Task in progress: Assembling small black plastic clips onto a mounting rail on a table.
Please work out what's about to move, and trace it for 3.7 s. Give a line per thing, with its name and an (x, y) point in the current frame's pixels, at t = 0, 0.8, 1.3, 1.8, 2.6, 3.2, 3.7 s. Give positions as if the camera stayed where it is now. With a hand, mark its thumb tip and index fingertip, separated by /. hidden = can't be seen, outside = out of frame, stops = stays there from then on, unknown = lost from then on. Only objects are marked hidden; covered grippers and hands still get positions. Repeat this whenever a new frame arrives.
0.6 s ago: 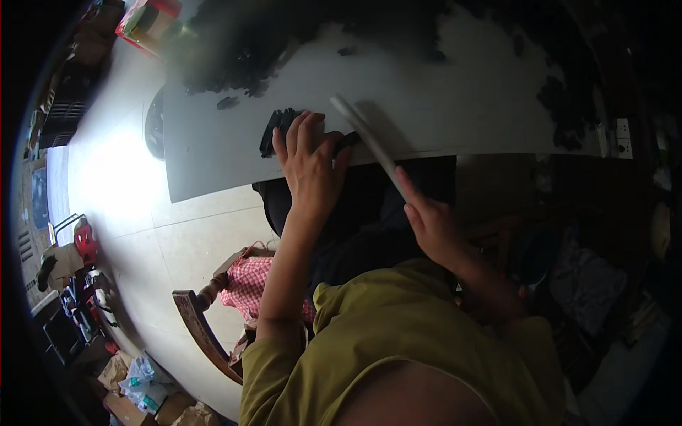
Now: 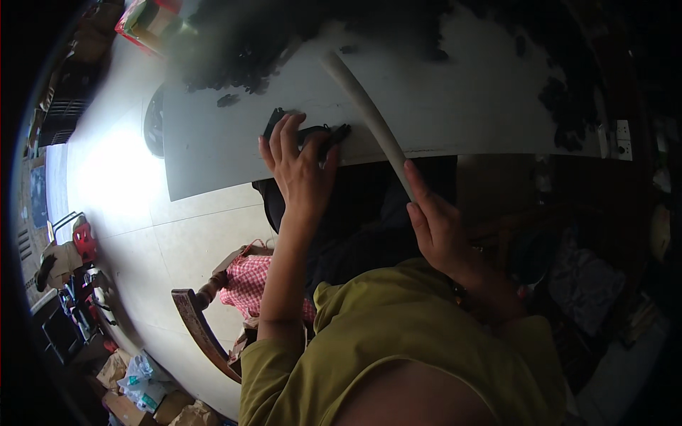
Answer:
long white mounting rail: (382, 130) (385, 143) (385, 137) (388, 139) (402, 137) (486, 276) (479, 276)
black plastic clip strip: (334, 136) (329, 137) (344, 139) (341, 143) (336, 150) (400, 202) (432, 224)
left hand: (333, 149)/(325, 136) (333, 155)/(328, 136) (342, 142)/(336, 126) (336, 154)/(325, 132) (330, 159)/(328, 146) (392, 208)/(402, 187) (437, 222)/(436, 216)
right hand: (408, 205)/(412, 162) (414, 207)/(412, 165) (413, 205)/(412, 161) (414, 203)/(416, 161) (415, 200)/(426, 157) (476, 282)/(481, 280) (467, 291)/(471, 291)

